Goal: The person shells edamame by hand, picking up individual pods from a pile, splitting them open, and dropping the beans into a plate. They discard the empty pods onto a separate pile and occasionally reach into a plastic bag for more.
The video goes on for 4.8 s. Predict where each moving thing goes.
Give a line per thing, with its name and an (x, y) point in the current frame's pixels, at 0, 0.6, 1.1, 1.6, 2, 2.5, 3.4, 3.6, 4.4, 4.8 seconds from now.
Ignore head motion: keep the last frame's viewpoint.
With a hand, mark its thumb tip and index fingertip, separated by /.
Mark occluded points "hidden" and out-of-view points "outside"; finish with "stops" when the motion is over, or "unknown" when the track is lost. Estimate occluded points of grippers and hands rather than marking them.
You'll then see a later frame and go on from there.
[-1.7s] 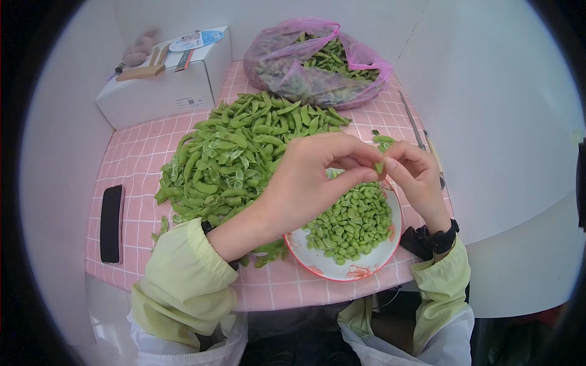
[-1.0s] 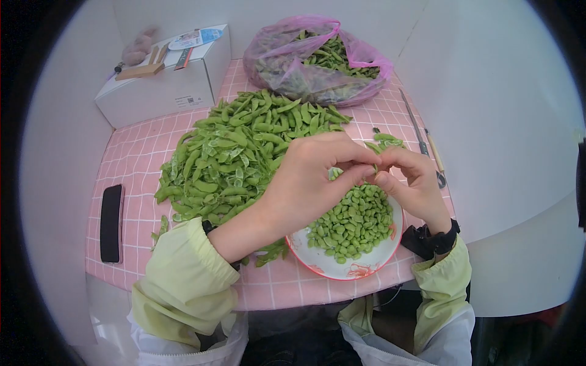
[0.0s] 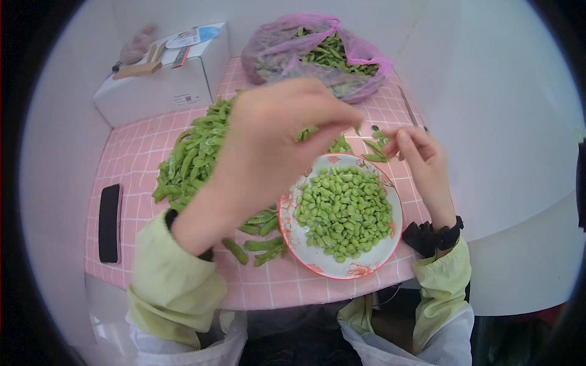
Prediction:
green edamame pod: (357, 129) (290, 103) hidden hidden hidden hidden hidden hidden hidden hidden
green edamame pod: (375, 157) (375, 157) (381, 153) (385, 141) (384, 142) (377, 138) (373, 162) (376, 158) (337, 126) (336, 127)
left hand: (336, 125)/(354, 113) (284, 108)/(278, 101) (320, 120)/(313, 113) (325, 136)/(319, 134) (324, 139)/(318, 139) (333, 154)/(326, 140) (355, 166)/(353, 156) (357, 164)/(356, 155) (327, 135)/(326, 120) (327, 140)/(324, 126)
right hand: (399, 137)/(386, 134) (390, 170)/(386, 148) (392, 154)/(389, 145) (395, 143)/(393, 135) (393, 141)/(393, 135) (389, 141)/(395, 140) (370, 174)/(373, 164) (377, 168)/(379, 164) (358, 206)/(365, 189) (368, 192)/(372, 178)

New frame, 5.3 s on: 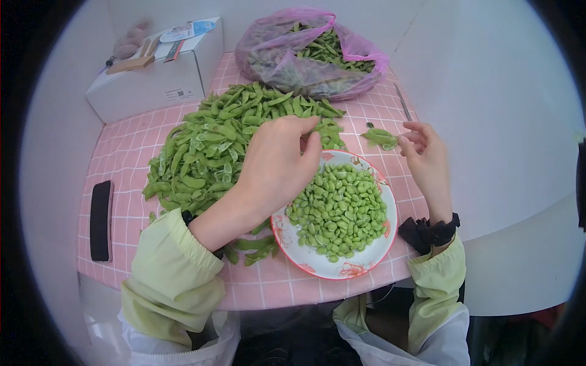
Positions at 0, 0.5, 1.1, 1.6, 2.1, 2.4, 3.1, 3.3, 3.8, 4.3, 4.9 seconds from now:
green edamame pod: (322, 124) (325, 126) (325, 127) (349, 146) hidden hidden hidden hidden hidden hidden hidden
green edamame pod: (375, 138) (382, 140) (386, 139) (359, 157) (362, 165) (370, 151) (375, 141) stops
left hand: (316, 137)/(313, 118) (318, 139)/(315, 121) (317, 138)/(318, 120) (344, 155)/(344, 140) (342, 176)/(344, 158) (337, 170)/(337, 154) (199, 177)/(193, 150) (158, 169)/(147, 152) (250, 122)/(246, 104) (248, 128)/(249, 119) (265, 126)/(293, 107)
right hand: (401, 139)/(406, 129) (387, 147)/(382, 132) (394, 131)/(398, 128) (368, 171)/(355, 155) (370, 164)/(364, 176) (387, 145)/(376, 161) (426, 117)/(411, 144) (425, 116)/(405, 142) (420, 118)/(397, 143) (417, 117)/(392, 144) (410, 119)/(387, 149)

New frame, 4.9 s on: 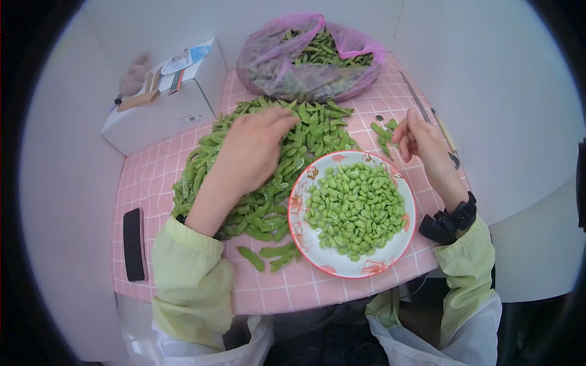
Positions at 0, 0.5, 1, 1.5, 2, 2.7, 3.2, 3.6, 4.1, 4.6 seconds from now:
green edamame pod: hidden hidden hidden hidden (350, 151) (369, 172) (369, 175) (368, 174) (368, 177) (372, 167)
left hand: (271, 139)/(295, 117) (290, 148)/(295, 126) (294, 150)/(294, 118) (300, 119)/(286, 110) (331, 162)/(333, 152) (351, 184)/(349, 173) (351, 183)/(344, 172) (347, 184)/(341, 181) (356, 182)/(341, 186) (353, 175)/(348, 184)
right hand: (412, 108)/(395, 142) (412, 108)/(395, 142) (409, 111)/(392, 143) (408, 112)/(394, 145) (385, 152)/(373, 139) (381, 164)/(383, 185) (384, 173)/(383, 198) (375, 178)/(374, 190) (372, 191)/(378, 184) (377, 173)/(371, 161)

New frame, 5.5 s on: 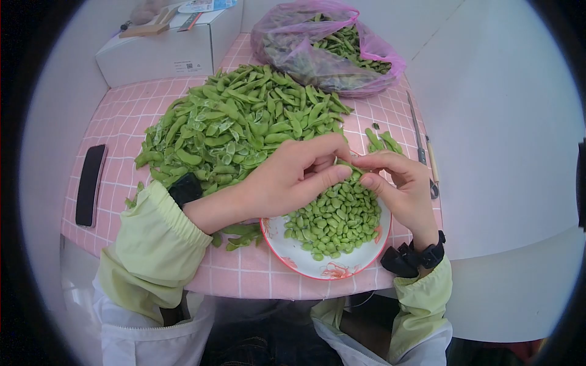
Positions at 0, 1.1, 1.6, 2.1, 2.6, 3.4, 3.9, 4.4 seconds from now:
green edamame pod: (353, 168) (350, 173) (347, 166) (348, 179) (352, 162) (351, 174) (351, 180) (354, 183)
left hand: (343, 175)/(341, 166) (341, 180)/(340, 171) (339, 174)/(337, 164) (345, 184)/(340, 174) (337, 164)/(332, 162) (344, 182)/(339, 178) (346, 183)/(331, 188) (353, 180)/(338, 202)
right hand: (360, 180)/(356, 160) (361, 181)/(354, 168) (356, 183)/(352, 165) (352, 188)/(354, 173) (361, 168)/(355, 160) (358, 176)/(350, 187) (357, 195)/(360, 190) (363, 192)/(359, 184)

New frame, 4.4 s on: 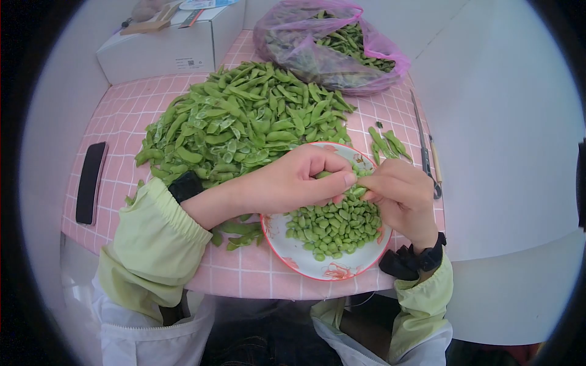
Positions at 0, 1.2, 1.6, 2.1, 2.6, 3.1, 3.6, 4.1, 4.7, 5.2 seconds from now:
green edamame pod: (357, 183) (352, 187) (353, 172) (354, 167) (348, 142) (355, 164) (363, 168) (353, 160) (350, 167) (347, 171)
left hand: (356, 180)/(340, 203) (355, 170)/(353, 190) (349, 156)/(349, 180) (347, 153)/(345, 175) (339, 140)/(339, 164) (351, 172)/(351, 175) (351, 177)/(347, 185) (349, 180)/(343, 194) (345, 181)/(338, 196) (341, 188)/(330, 191)
right hand: (366, 192)/(363, 184) (353, 198)/(362, 183) (363, 180)/(369, 170) (366, 175)/(375, 168) (361, 177)/(373, 160) (363, 175)/(366, 165) (364, 171)/(369, 154) (352, 184)/(358, 167) (354, 186)/(357, 176) (351, 190)/(356, 184)

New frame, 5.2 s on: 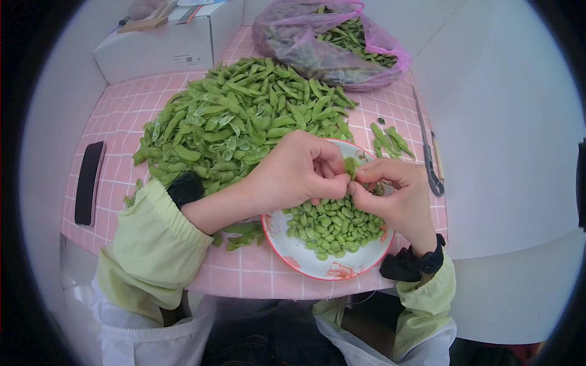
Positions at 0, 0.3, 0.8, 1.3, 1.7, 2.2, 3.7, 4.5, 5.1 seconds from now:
green edamame pod: (351, 168) (350, 168) (350, 169) (350, 164) (343, 176) (345, 176) hidden (361, 179) (346, 176)
left hand: (344, 185)/(333, 189) (344, 184)/(332, 189) (344, 187)/(332, 191) (344, 182)/(333, 185) (345, 188)/(326, 184) (346, 188)/(329, 189) (346, 209)/(359, 187) (344, 202)/(349, 181) (340, 184)/(348, 165)
right hand: (354, 187)/(359, 182) (353, 188)/(357, 182) (355, 189)/(356, 181) (357, 184)/(360, 175) (352, 196)/(355, 183) (354, 194)/(356, 184) (360, 186)/(354, 176) (370, 191)/(364, 173) (362, 195)/(355, 161)

